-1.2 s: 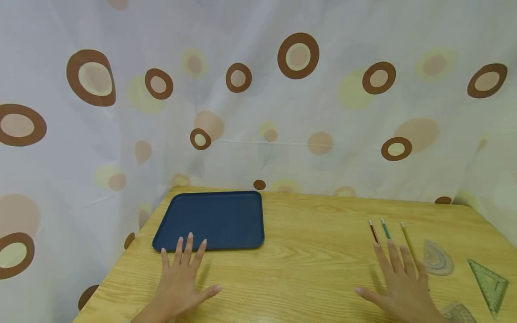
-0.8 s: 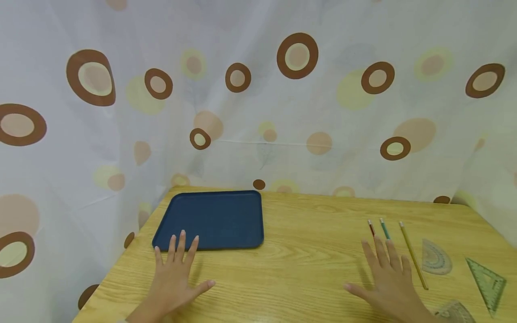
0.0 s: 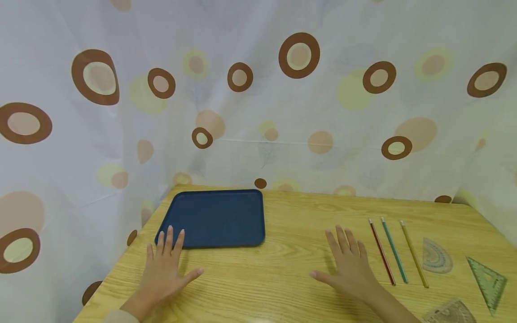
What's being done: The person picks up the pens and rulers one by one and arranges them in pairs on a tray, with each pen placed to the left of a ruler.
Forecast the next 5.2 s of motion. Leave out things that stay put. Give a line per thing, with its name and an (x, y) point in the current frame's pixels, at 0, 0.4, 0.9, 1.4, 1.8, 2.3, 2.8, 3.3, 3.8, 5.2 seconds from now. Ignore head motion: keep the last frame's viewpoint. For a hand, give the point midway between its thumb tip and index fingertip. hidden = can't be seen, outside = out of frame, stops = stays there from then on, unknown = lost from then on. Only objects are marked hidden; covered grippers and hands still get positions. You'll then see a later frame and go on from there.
left hand: (202, 245) (196, 242) (187, 239) (182, 235) (182, 232) unknown
right hand: (323, 246) (308, 240) (288, 235) (271, 231) (265, 229) (258, 228) (258, 227) unknown

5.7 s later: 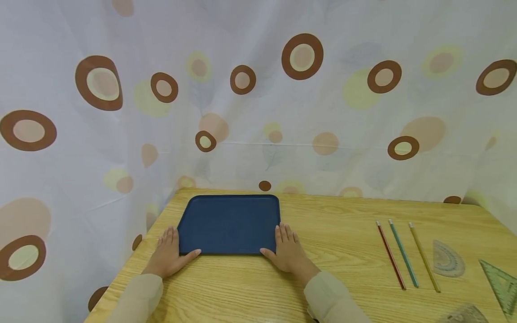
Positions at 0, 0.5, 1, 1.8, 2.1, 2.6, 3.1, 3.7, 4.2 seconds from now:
dark blue plastic tray: (232, 223) (236, 223) (241, 223) (242, 223) (245, 223) (249, 223) (252, 224) stops

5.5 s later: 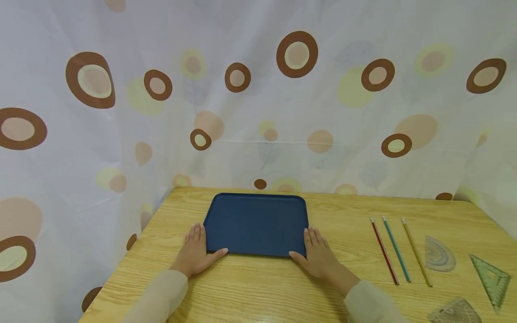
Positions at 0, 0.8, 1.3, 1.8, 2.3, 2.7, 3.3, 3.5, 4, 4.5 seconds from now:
dark blue plastic tray: (258, 223) (264, 223) (268, 224) (274, 224) (279, 224) (283, 225) hidden hidden hidden (296, 228)
right hand: (303, 238) (309, 239) (314, 239) (320, 239) unknown

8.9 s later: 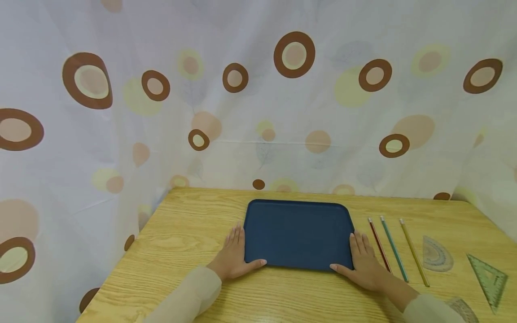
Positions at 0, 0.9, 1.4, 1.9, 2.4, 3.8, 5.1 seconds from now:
dark blue plastic tray: (300, 233) (300, 240) (299, 242) (300, 245) (300, 248) (302, 253) (305, 257)
right hand: (344, 246) (345, 252) (346, 256) (347, 259) (348, 261) (351, 268) (354, 273)

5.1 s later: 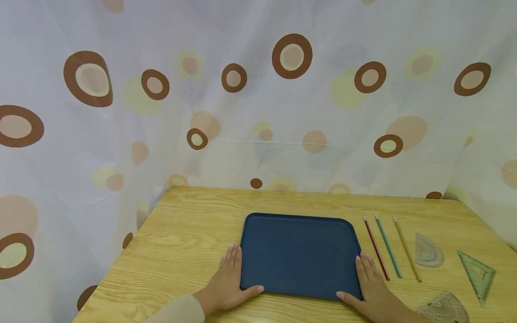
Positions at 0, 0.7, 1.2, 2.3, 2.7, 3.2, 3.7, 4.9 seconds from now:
right hand: (349, 269) (353, 271) (354, 271) (375, 254) (378, 248) (380, 240) (380, 239) (377, 245)

